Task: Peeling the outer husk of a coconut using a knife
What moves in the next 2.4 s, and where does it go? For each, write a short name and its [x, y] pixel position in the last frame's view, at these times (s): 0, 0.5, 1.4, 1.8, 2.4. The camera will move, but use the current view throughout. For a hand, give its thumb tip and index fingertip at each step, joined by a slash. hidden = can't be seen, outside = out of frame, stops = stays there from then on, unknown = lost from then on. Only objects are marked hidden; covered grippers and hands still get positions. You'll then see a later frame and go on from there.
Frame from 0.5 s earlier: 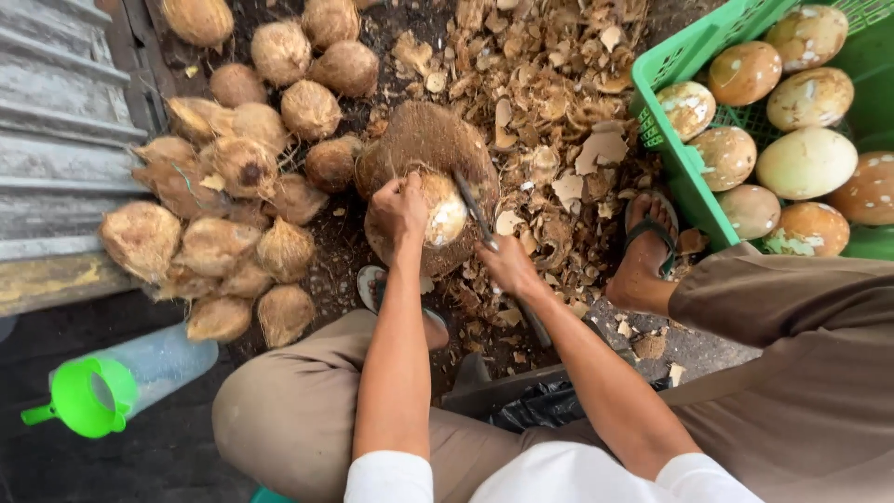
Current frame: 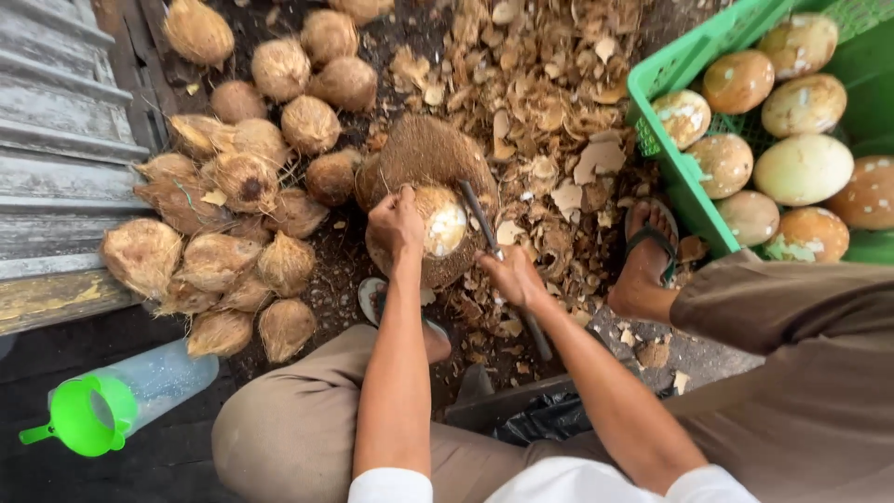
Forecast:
long dark knife: [499, 257] [497, 253] [536, 217] [520, 216] [511, 211]
left hand: [405, 192]/[416, 203] [415, 190]/[417, 199] [451, 204]/[418, 199] [423, 186]/[420, 196] [422, 185]/[420, 191]
right hand: [482, 257]/[487, 269] [475, 252]/[484, 267] [514, 220]/[521, 208] [501, 212]/[496, 208] [490, 213]/[498, 234]

